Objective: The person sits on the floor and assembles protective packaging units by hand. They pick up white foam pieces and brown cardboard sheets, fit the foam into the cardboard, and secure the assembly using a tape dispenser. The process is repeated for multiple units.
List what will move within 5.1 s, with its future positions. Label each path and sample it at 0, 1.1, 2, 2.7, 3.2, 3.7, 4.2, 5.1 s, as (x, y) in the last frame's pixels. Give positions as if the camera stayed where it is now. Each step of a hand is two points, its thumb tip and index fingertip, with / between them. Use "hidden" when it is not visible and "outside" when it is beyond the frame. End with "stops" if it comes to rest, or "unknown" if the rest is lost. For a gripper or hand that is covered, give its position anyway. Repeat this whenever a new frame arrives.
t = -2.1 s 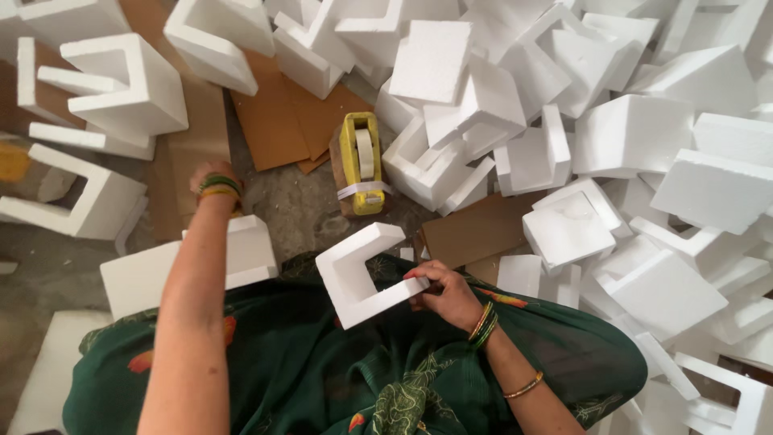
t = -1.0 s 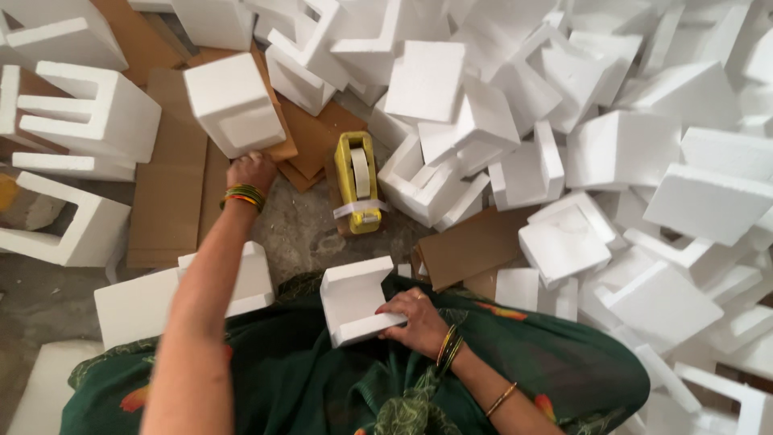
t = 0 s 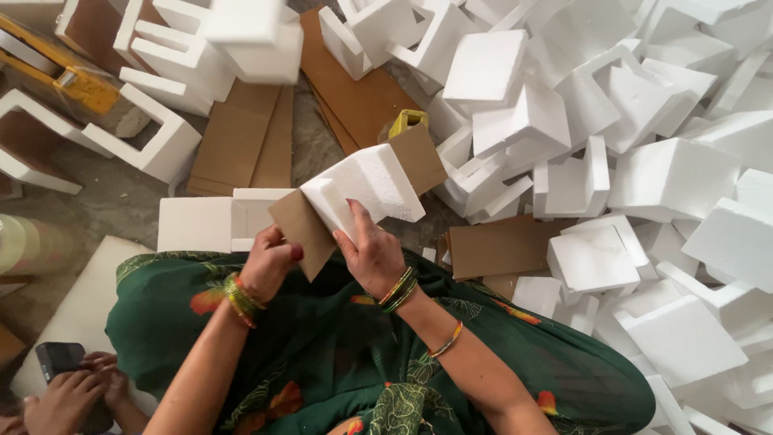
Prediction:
white U-shaped foam piece: (362, 193) (340, 226) (373, 268) (397, 237) (398, 238) (392, 240) (402, 239) (399, 237)
brown cardboard strip: (350, 203) (435, 201) (362, 291) (401, 272) stops
long brown cardboard strip: (501, 247) (501, 247) (501, 247) (501, 247) (520, 230) (454, 193) (534, 191) (691, 152)
left hand: (297, 251)/(307, 228) (303, 243)/(304, 227) (349, 292)/(348, 279) (382, 265)/(394, 247) (380, 266)/(396, 247) (384, 272)/(379, 230) (388, 272)/(364, 217) (391, 270)/(388, 248)
right hand: (335, 231)/(350, 196) (530, 205)/(492, 183) (394, 262)/(395, 233) (424, 250)/(445, 227) (527, 244)/(522, 239) (482, 138)/(467, 130) (606, 133)/(597, 126) (715, 212)/(707, 205)

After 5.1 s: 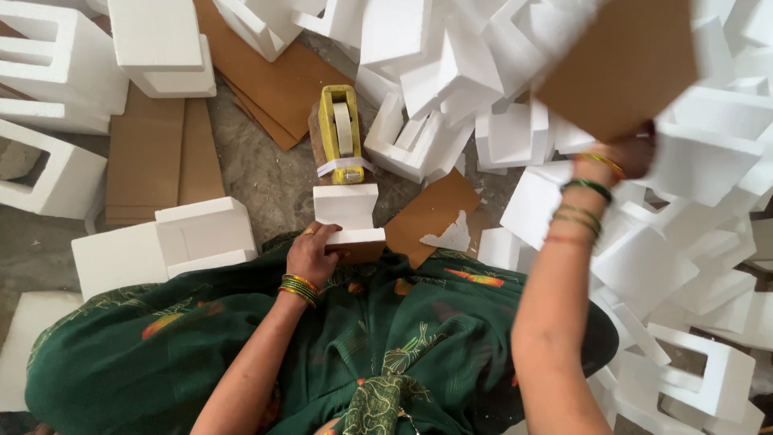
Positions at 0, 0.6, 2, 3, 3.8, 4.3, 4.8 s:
white U-shaped foam piece: (347, 215) (347, 213) (354, 222) (352, 220) (343, 232) (345, 231) (346, 238)
brown cardboard strip: (359, 251) (358, 249) (355, 282) (358, 277) (347, 296) stops
long brown cardboard strip: (622, 66) (529, 61) stops
orange-brown cardboard strip: (431, 217) (431, 218) (347, 212) (338, 213) (330, 231) (342, 220) (345, 223)
left hand: (345, 251)/(337, 229) (342, 250)/(338, 228) (338, 222)/(328, 223) (328, 216)/(308, 184) (329, 201)/(318, 182) (331, 199)/(325, 184) (323, 195)/(325, 196)
right hand: (651, 125)/(644, 119) (421, 218)/(409, 206) (355, 214)/(363, 211) (366, 209)/(374, 206) (353, 213)/(367, 191) (362, 195)/(363, 186) (362, 202)/(362, 194)

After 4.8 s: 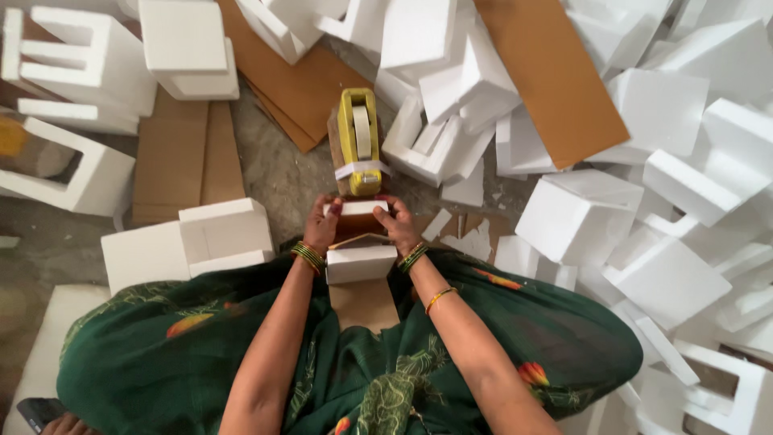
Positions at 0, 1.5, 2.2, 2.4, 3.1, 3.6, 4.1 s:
white U-shaped foam piece: (360, 244) (358, 248) (366, 250) (365, 249) (365, 250) (381, 253) (379, 256)
brown cardboard strip: (364, 303) (359, 306) (365, 308) (363, 307) (361, 310) (376, 312) (375, 314)
orange-brown cardboard strip: (360, 230) (368, 231) (375, 236) stops
left hand: (339, 202)/(340, 202) (368, 224)/(356, 199) (371, 226)/(359, 207) (374, 229)/(359, 205) (368, 229)/(355, 187) (350, 221)/(354, 209) (347, 222)/(354, 208)
right hand: (376, 208)/(376, 201) (371, 232)/(374, 232) (379, 190)/(373, 199) (367, 196)/(369, 198) (375, 230)/(380, 204) (415, 219)/(410, 213) (372, 211)/(372, 213)

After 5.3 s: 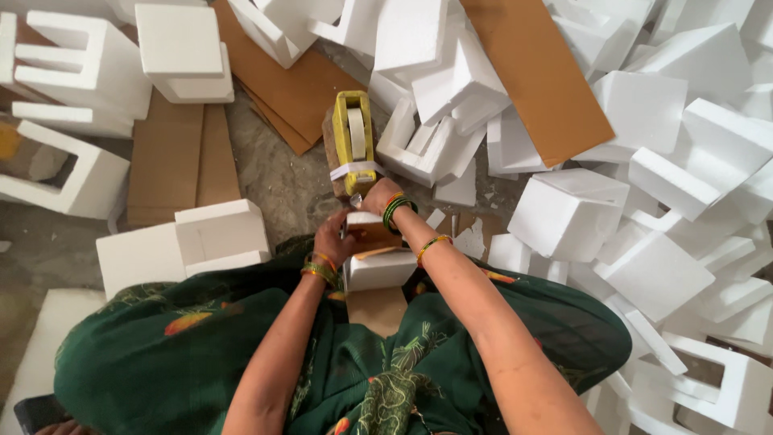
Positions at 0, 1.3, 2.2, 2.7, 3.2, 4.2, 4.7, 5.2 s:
white U-shaped foam piece: (378, 256) (394, 242) (371, 257) (367, 250) (365, 250) (358, 251) stops
brown cardboard strip: (377, 309) (395, 276) (376, 285) (373, 279) (368, 289) (354, 282) stops
orange-brown cardboard strip: (377, 239) (394, 242) (365, 233) (365, 241) (363, 252) (365, 243) stops
left hand: (352, 235)/(351, 208) (377, 250)/(358, 225) (356, 248)/(348, 220) (349, 240)/(345, 226) (355, 239)/(350, 225) (359, 228)/(364, 210) (360, 230)/(363, 208) (362, 246)/(361, 211)
right hand: (360, 207)/(375, 206) (409, 245)/(428, 237) (375, 247)/(373, 222) (370, 240)/(375, 220) (367, 241)/(368, 224) (367, 246)/(363, 228) (357, 169)/(359, 169) (369, 246)/(371, 242)

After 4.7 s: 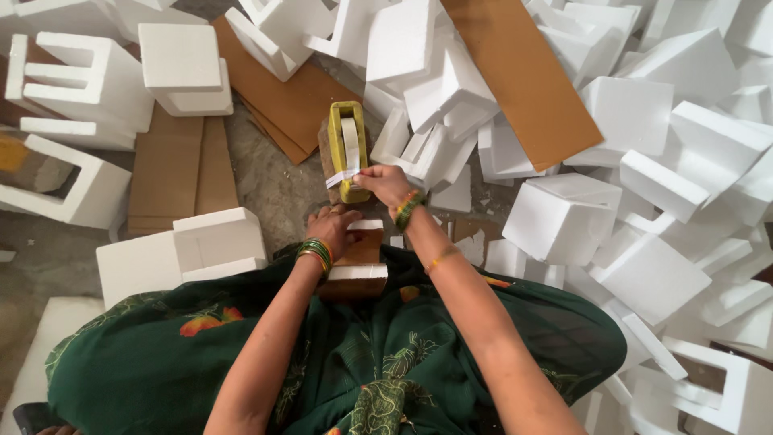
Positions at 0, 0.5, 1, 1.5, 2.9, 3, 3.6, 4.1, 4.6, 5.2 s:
white U-shaped foam piece: (359, 256) (358, 257) (364, 257) (362, 258) (372, 262) (372, 262) (377, 264) (377, 263) (385, 264) (390, 273)
brown cardboard strip: (354, 289) (355, 290) (360, 291) (358, 291) (375, 296) (375, 296) (377, 294) (380, 294) (387, 294) (391, 304)
orange-brown cardboard strip: (364, 248) (364, 245) (369, 249) (369, 249) (371, 253) (369, 253) (372, 249) (375, 252) (381, 252) (384, 264)
left hand: (359, 238)/(361, 215) (360, 253)/(358, 219) (366, 245)/(353, 222) (364, 244)/(358, 217) (349, 238)/(349, 223) (350, 237)/(348, 223) (356, 248)/(354, 234) (356, 249)/(347, 236) (365, 252)/(343, 237) (373, 267)/(370, 244)
right hand: (354, 178)/(356, 177) (369, 253)/(371, 249) (376, 204)/(376, 209) (361, 218)/(362, 227) (359, 181)/(362, 183) (365, 215)/(365, 215) (359, 264)/(370, 262) (352, 200)/(356, 208) (366, 229)/(378, 229) (386, 211)/(402, 224)

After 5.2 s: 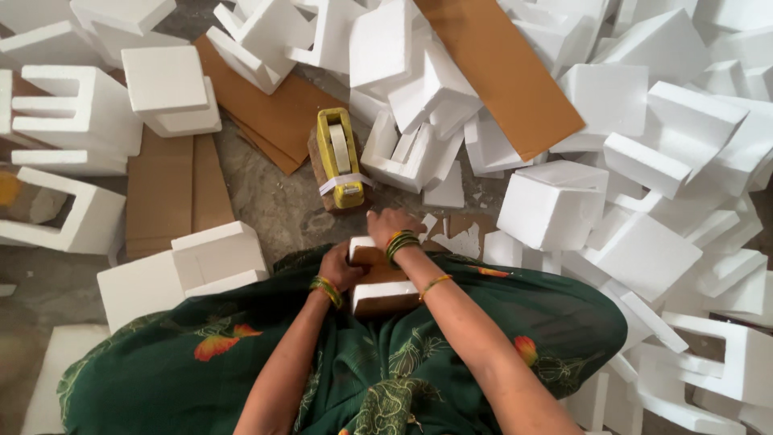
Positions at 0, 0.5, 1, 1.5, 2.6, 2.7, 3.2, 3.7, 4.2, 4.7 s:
white U-shaped foam piece: (384, 274) (353, 273) (336, 232) (339, 242) (343, 238) (344, 235) (361, 250) (361, 267) (378, 287) (372, 280)
brown cardboard strip: (386, 304) (374, 285) (329, 251) (372, 229) (312, 250) (310, 246) (319, 258) (328, 272) (375, 291) (370, 277)
orange-brown cardboard strip: (377, 266) (347, 277) (337, 226) (335, 242) (346, 241) (345, 239) (362, 253) (369, 269) (401, 267) hidden
left hand: (366, 270)/(362, 247) (327, 276)/(307, 261) (321, 264)/(302, 252) (332, 259)/(331, 259) (342, 264)/(322, 267) (340, 263)/(321, 266) (349, 281)/(327, 277) (351, 295)/(327, 291) (339, 302)/(351, 274) (345, 297)/(372, 294)
right hand: (374, 214)/(391, 225) (341, 170)/(355, 171) (326, 269)/(327, 264) (351, 289)/(350, 286) (383, 201)/(369, 196) (383, 201)/(375, 202) (392, 211)/(373, 200) (349, 212)/(353, 217) (382, 228)/(376, 230) (376, 268)/(364, 232)

